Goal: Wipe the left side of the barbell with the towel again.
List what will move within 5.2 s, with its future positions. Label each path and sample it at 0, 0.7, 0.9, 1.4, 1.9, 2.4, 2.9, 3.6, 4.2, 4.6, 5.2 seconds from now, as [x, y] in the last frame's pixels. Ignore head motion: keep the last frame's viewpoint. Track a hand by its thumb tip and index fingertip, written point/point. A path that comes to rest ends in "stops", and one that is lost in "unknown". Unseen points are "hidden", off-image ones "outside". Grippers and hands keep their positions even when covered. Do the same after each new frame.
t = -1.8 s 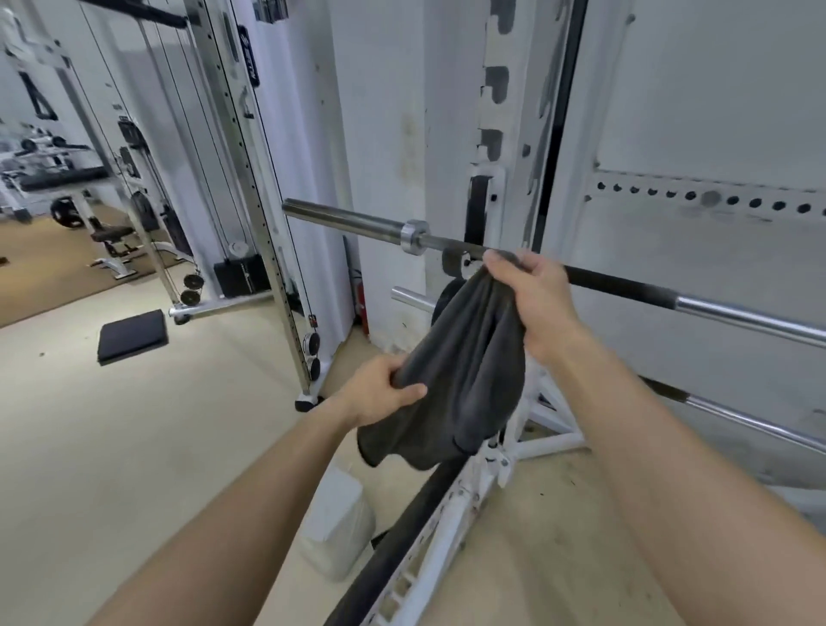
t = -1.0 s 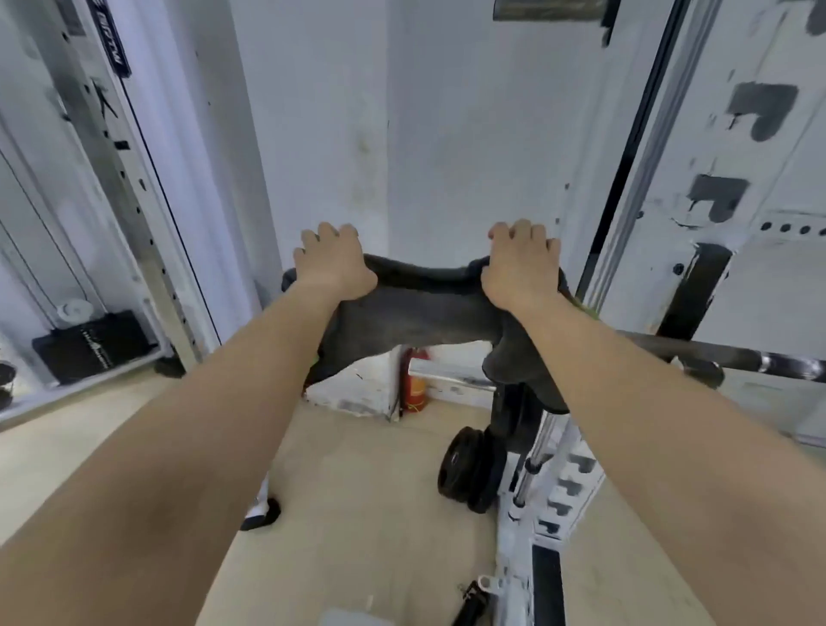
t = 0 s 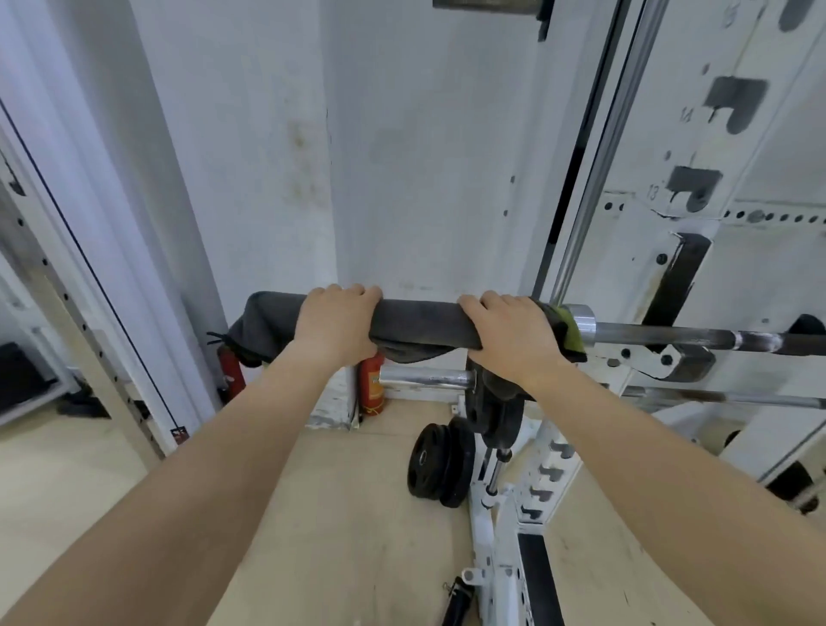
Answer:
gray and green towel: [419, 325] [350, 328] [406, 328] [337, 328] [364, 324] [481, 332] [532, 336] [532, 338] [443, 332] [274, 321] [277, 319]
left hand: [375, 335]/[373, 306] [341, 339]/[336, 319] [373, 349]/[372, 325] [323, 335]/[303, 311] [348, 318]/[338, 308] [462, 321]/[461, 307] [505, 326]/[507, 313] [515, 340]/[504, 327] [442, 321]/[431, 305] [281, 337]/[286, 313] [255, 311]/[277, 317]
right hand: [472, 344]/[470, 306] [358, 330]/[372, 308] [437, 335]/[446, 309] [359, 328]/[370, 311] [363, 343]/[377, 325] [478, 354]/[492, 330] [535, 352]/[550, 326] [529, 345]/[547, 326] [446, 329]/[452, 315] [286, 315]/[300, 309] [283, 321]/[295, 309]

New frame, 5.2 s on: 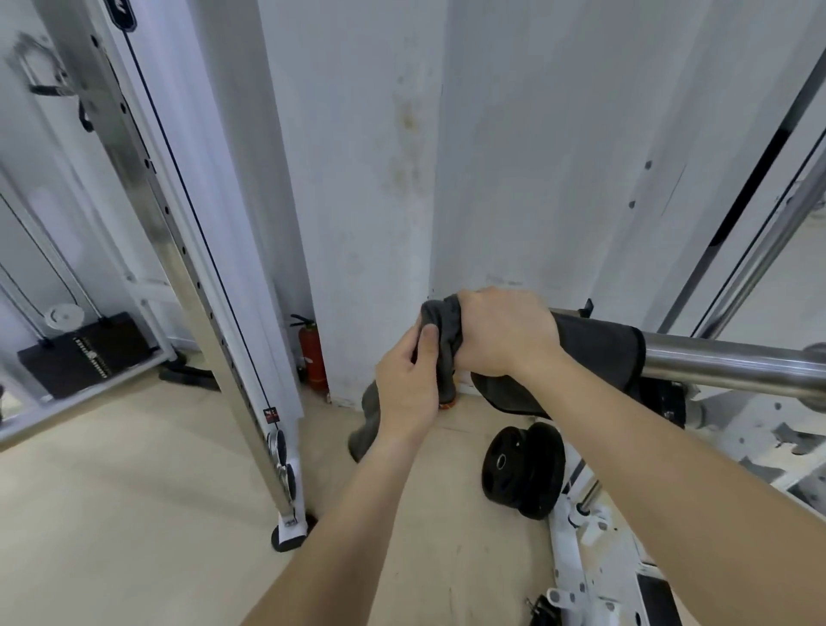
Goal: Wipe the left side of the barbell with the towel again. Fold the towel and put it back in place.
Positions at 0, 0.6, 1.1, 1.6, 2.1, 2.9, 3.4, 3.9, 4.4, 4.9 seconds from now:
gray and green towel: [447, 336] [443, 340] [443, 331] [480, 333] [592, 350] [656, 366] [643, 407] [719, 518] outside outside
left hand: [427, 326]/[445, 333] [427, 331]/[447, 332] [434, 337]/[439, 314] [456, 291]/[467, 300] [744, 331]/[725, 332] [658, 337]/[639, 333] [626, 347]/[620, 326] [771, 439]/[777, 357] outside outside
right hand: [452, 338]/[463, 324] [446, 335]/[461, 323] [440, 337]/[460, 319] [474, 357]/[491, 323] [735, 392]/[755, 346] [661, 399]/[677, 332] [704, 372]/[748, 303] [801, 382]/[783, 379] outside outside

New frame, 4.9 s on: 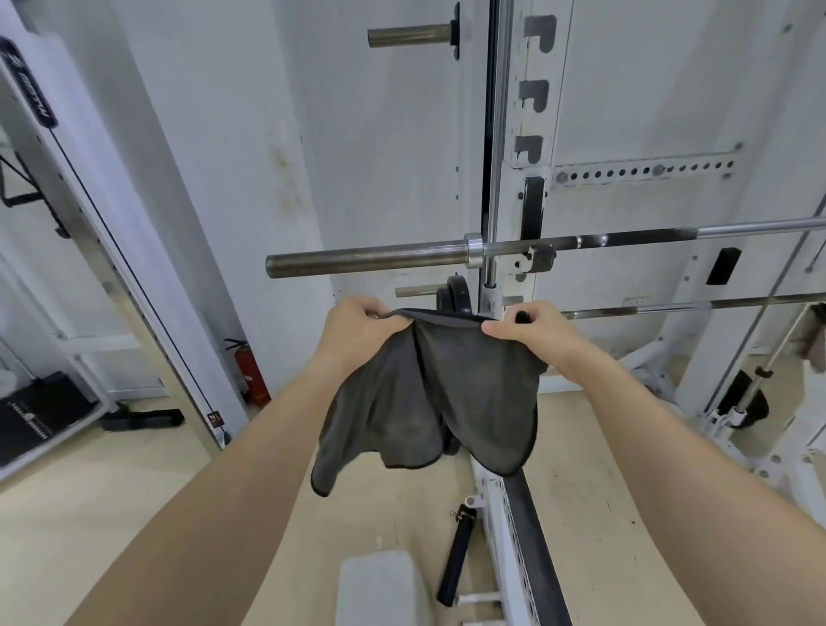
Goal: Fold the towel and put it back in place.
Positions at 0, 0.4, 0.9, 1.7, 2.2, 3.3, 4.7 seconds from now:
gray and green towel: [432, 387] [406, 387] [370, 422] [400, 373] [357, 444] [381, 410] [369, 445]
left hand: [406, 313]/[398, 330] [371, 302]/[355, 327] [371, 339]/[377, 347] [324, 409]/[333, 405] [337, 375]/[348, 362] [367, 397]/[354, 430] [363, 371]/[366, 370]
right hand: [481, 326]/[510, 337] [473, 313]/[484, 337] [372, 331]/[382, 342] [439, 254]/[438, 270] [398, 378]/[398, 358] [393, 317]/[382, 286] [378, 379]/[378, 376]

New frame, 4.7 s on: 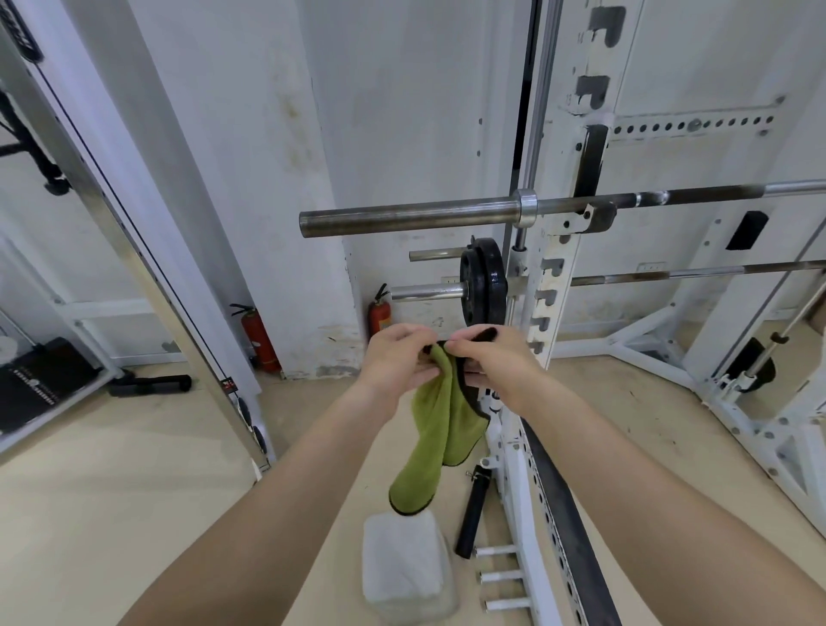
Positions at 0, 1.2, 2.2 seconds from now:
gray and green towel: [441, 416] [397, 504] [391, 558]
left hand: [432, 338]/[435, 337] [374, 495]/[371, 491] [375, 563]/[376, 556]
right hand: [449, 346]/[446, 343] [424, 493]/[410, 488] [414, 561]/[408, 549]

